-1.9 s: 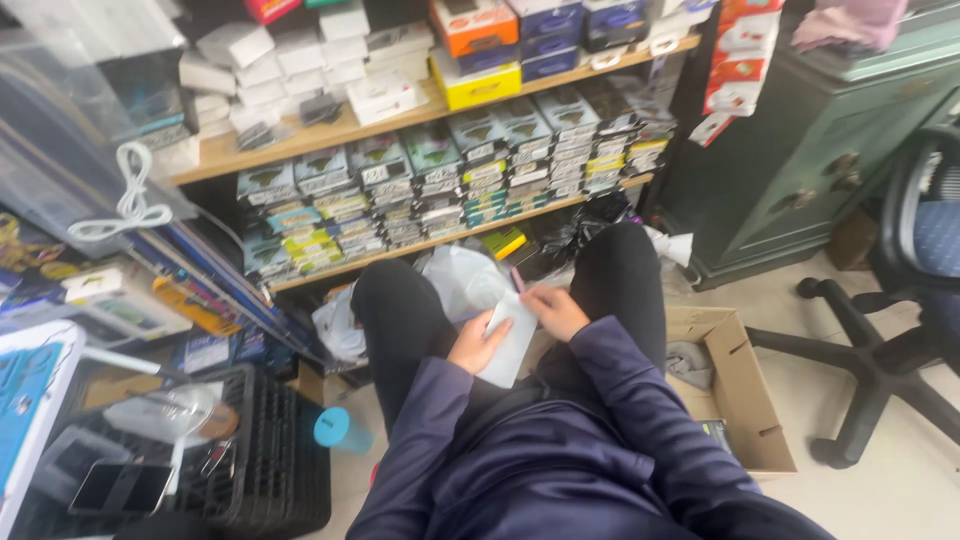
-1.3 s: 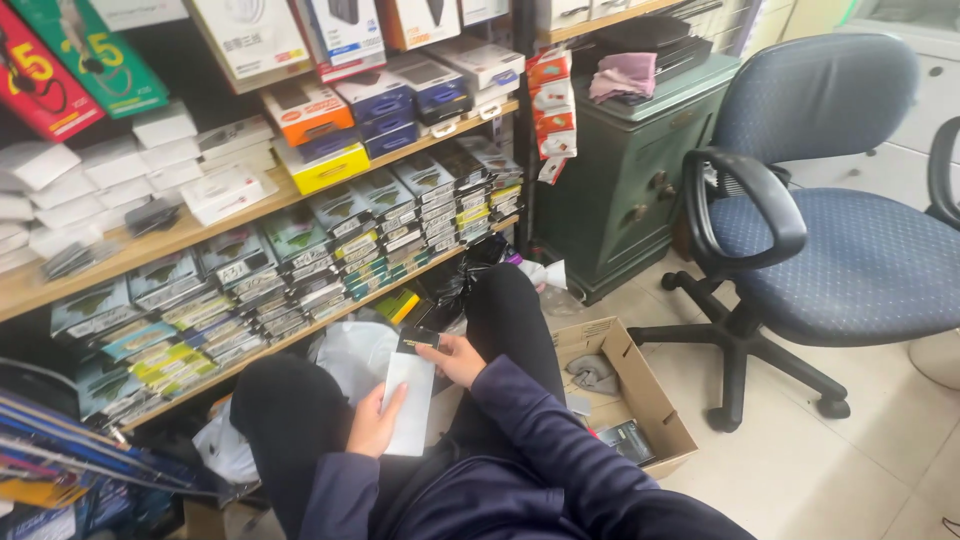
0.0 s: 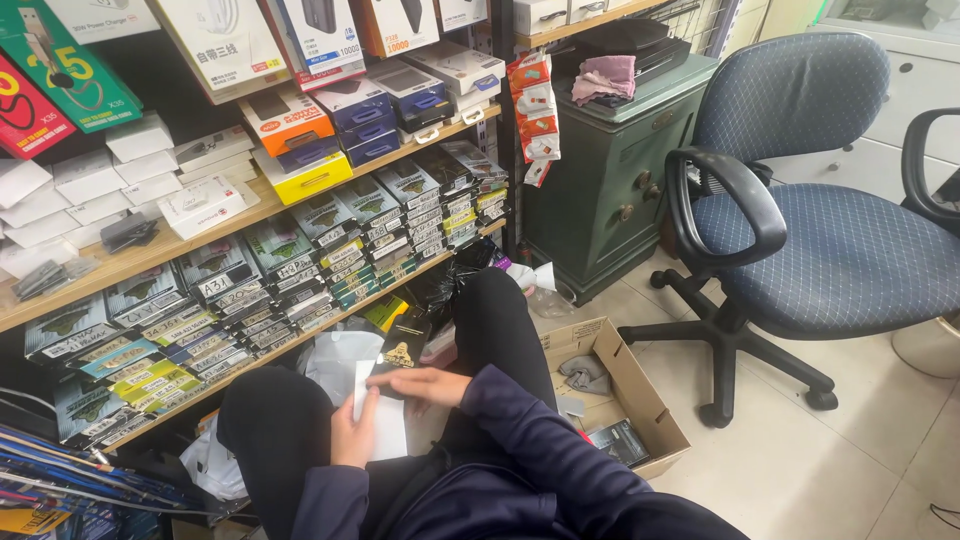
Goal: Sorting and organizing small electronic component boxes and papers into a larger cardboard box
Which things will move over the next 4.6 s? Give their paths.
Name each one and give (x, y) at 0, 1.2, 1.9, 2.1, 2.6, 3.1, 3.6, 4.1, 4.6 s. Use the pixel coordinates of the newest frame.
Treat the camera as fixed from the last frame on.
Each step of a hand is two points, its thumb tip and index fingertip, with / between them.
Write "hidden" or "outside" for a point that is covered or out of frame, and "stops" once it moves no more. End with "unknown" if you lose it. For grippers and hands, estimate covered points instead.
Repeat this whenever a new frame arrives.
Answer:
black screen protector with gold logo: (402, 351) (377, 359) (378, 362) (375, 359) (400, 360) (392, 375) (402, 358) (391, 369) (396, 363)
right hand: (392, 383)/(370, 377) (389, 394)/(369, 396) (389, 394)/(369, 381) (389, 398)/(370, 403) (411, 347)/(415, 321) (398, 362)/(382, 352) (390, 392)/(368, 387) (393, 379)/(375, 366) (410, 350)/(409, 325)

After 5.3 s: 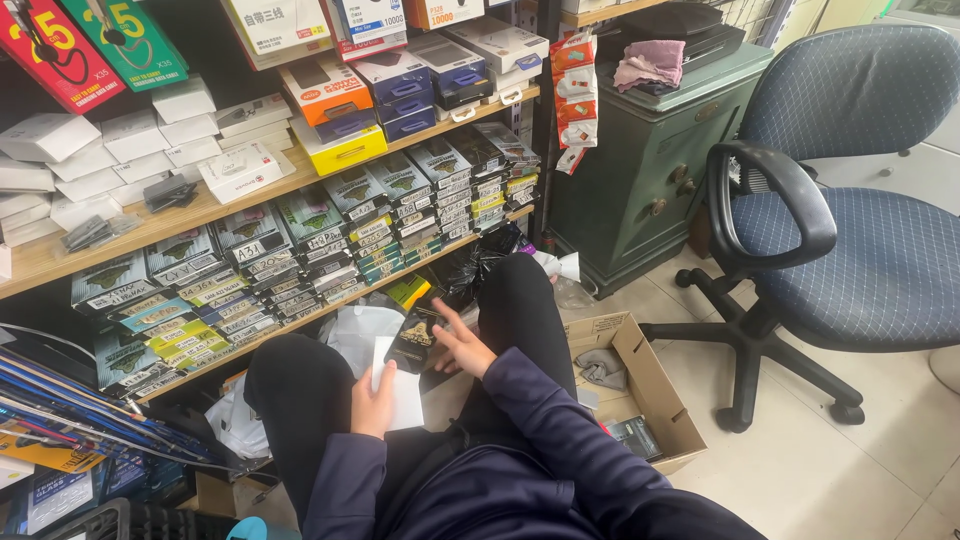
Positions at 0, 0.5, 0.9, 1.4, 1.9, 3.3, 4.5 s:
black screen protector with gold logo: (414, 337) (401, 333) (423, 338) (415, 354) (425, 335) (445, 306) (428, 326)
left hand: (394, 359)/(400, 370) (388, 358)/(392, 368) (399, 357)/(404, 371) (399, 358)/(405, 373) (399, 363)/(406, 374) (410, 370)/(418, 376) (409, 369)/(418, 371)
right hand: (434, 328)/(430, 305) (420, 341)/(406, 355) (439, 324)/(438, 300) (424, 336)/(410, 324) (413, 354)/(396, 352) (450, 307)/(446, 308) (434, 324)/(435, 300)

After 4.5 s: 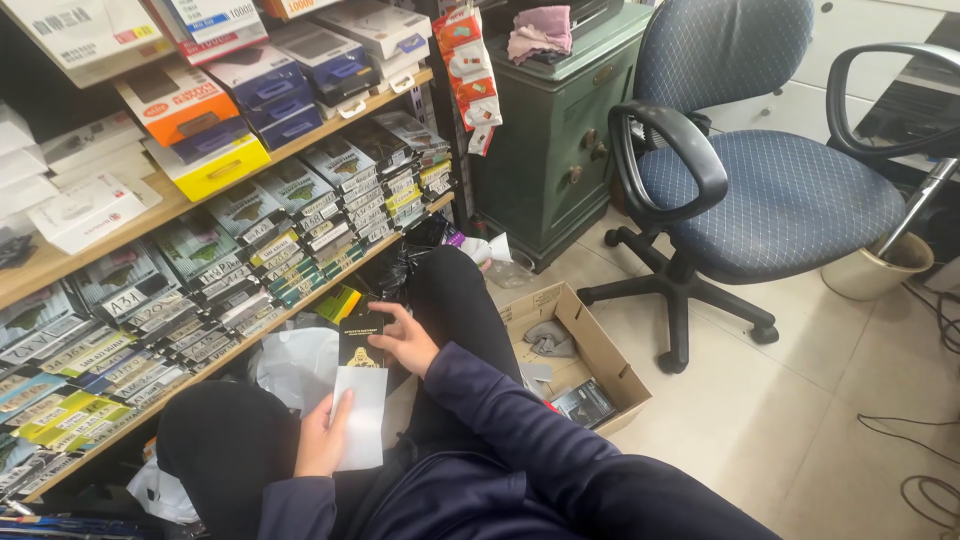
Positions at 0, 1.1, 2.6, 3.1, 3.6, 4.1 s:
white paper sleeve: (358, 417) (419, 287) (532, 377) (527, 376) (529, 362) (562, 381)
left hand: (349, 393)/(360, 391) (376, 397)/(380, 395) (394, 398)/(395, 391) (395, 415)/(404, 416) stops
right hand: (368, 339)/(365, 314) (449, 268)/(450, 257) (544, 383)/(557, 393) (537, 381)/(550, 389) (546, 361)/(556, 362) (578, 371)/(584, 369)

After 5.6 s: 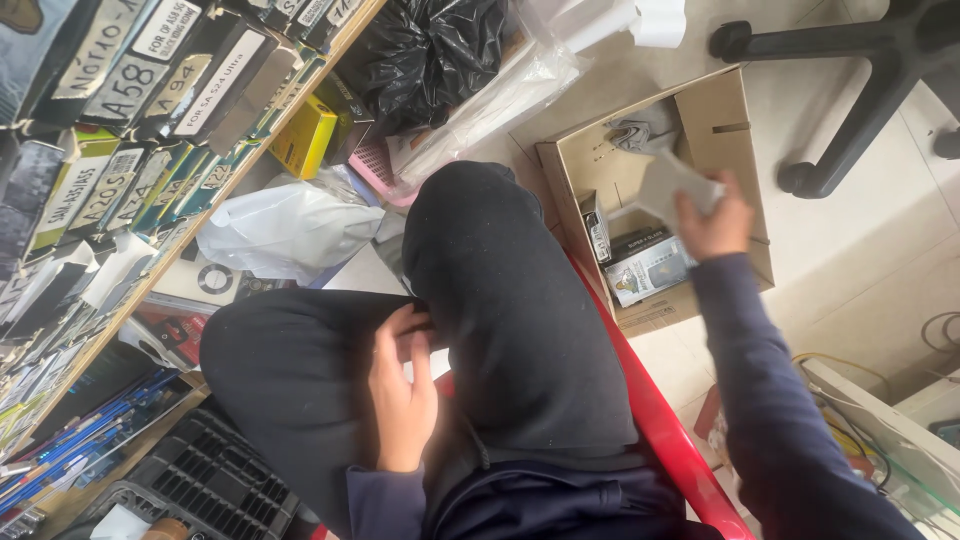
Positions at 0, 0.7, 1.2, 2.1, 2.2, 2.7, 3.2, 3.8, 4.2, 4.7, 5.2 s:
white paper sleeve: (674, 191) (677, 427) (557, 404) (501, 379) (496, 372) (562, 400) (546, 418) (522, 417) (485, 433) (478, 447) (268, 468)
second white paper sleeve: hidden hidden hidden (615, 213) (639, 204) (575, 388) (549, 421) (525, 417) (486, 434) (479, 449) (268, 468)
silver anti-static screen protector box: (595, 229) (595, 229) (595, 229) (595, 229) (595, 229) (595, 229) (615, 191) (622, 185) (623, 181) (627, 191) (406, 334)
left hand: (418, 338)/(415, 311) (653, 401)/(668, 335) (588, 422)/(581, 381) (546, 389)/(492, 322) (535, 380)/(482, 308) (552, 383)/(558, 293) (564, 390)/(570, 348) (528, 380)/(541, 350) (487, 400)/(503, 363) (466, 404)/(490, 358) (202, 470)/(192, 421)
right hand: (681, 196)/(697, 181) (737, 395)/(676, 353) (617, 256)/(587, 200) (621, 222)/(619, 213) (652, 210)/(655, 205) (599, 347)/(602, 319) (633, 207)/(651, 183) (577, 197)/(608, 185) (579, 188)/(652, 198) (609, 193)/(648, 187) (430, 423)/(400, 286)

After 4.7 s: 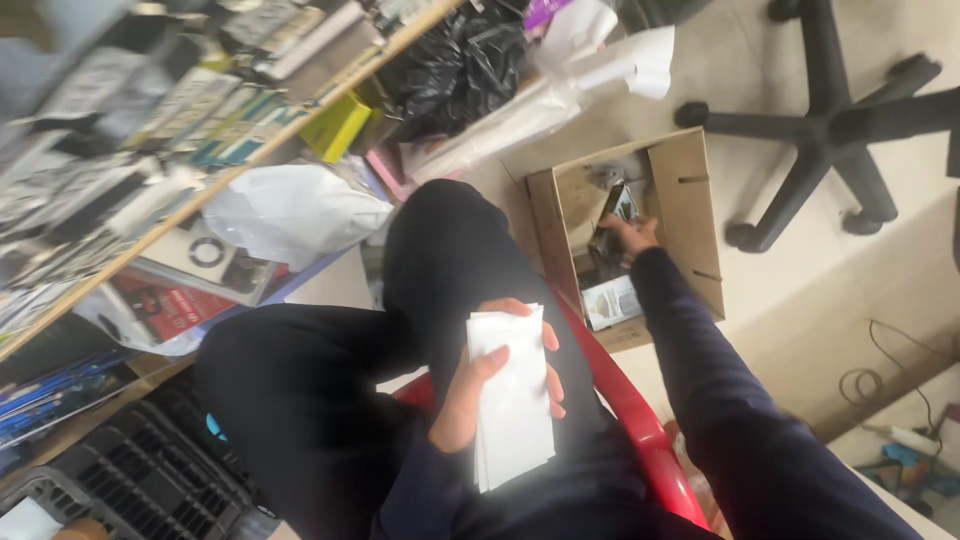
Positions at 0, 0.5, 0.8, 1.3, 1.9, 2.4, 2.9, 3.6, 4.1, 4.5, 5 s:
white paper sleeve: (510, 395) (283, 418) (242, 422) (204, 436) hidden hidden hidden hidden hidden hidden hidden
second white paper sleeve: (511, 396) (283, 418) (242, 422) (204, 436) hidden hidden hidden hidden hidden hidden hidden
silver anti-static screen protector box: (615, 222) (443, 300) (330, 412) (324, 454) (271, 426) (271, 427) (269, 431) (205, 475) outside outside outside
left hand: (506, 350)/(523, 319) (218, 411)/(212, 362) (168, 425)/(158, 371) (127, 446)/(121, 388) (209, 422)/(214, 361) (236, 405)/(227, 382) (216, 431)/(241, 387) (221, 482)/(188, 409) outside outside outside
right hand: (601, 220)/(633, 221) (473, 365)/(484, 221) (389, 441)/(323, 361) (398, 482)/(316, 397) (356, 435)/(318, 342) (350, 425)/(306, 352) (350, 412)/(309, 338) (325, 418)/(239, 389) (297, 386)/(276, 352) (313, 377)/(298, 349) (316, 381)/(300, 356)

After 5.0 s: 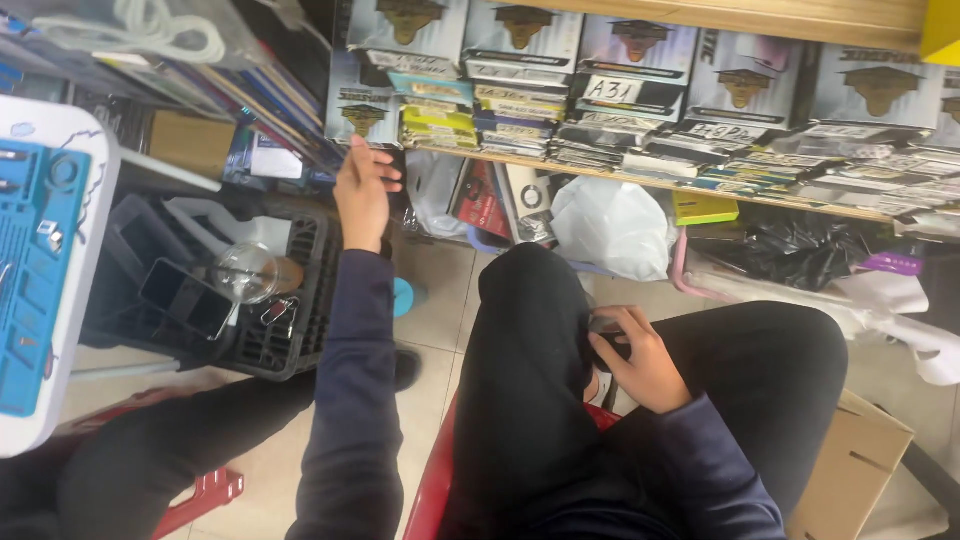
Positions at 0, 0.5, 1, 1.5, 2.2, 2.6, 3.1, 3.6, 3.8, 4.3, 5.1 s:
screen protector box with green logo: hidden hidden (734, 492) (731, 494) (758, 509) (943, 488) (706, 387) (636, 371) (624, 380) (627, 381) (616, 376)
left hand: (353, 139)/(391, 163) (559, 306)/(538, 262) (573, 268)/(579, 259) (597, 365)/(603, 323) (607, 356)/(609, 334) (636, 451)/(637, 431) (626, 385)/(635, 361) (588, 372)/(583, 346) (578, 367)/(576, 343) (590, 386)/(590, 361) (575, 387)/(576, 364)
right hand: (592, 336)/(591, 313) (845, 371)/(840, 369) (705, 491)/(738, 481) (695, 502)/(715, 476) (749, 517)/(772, 514) (939, 503)/outside (768, 411)/(816, 389) (706, 389)/(699, 378) (694, 414)/(691, 382) (688, 395)/(695, 353) (693, 377)/(672, 363)

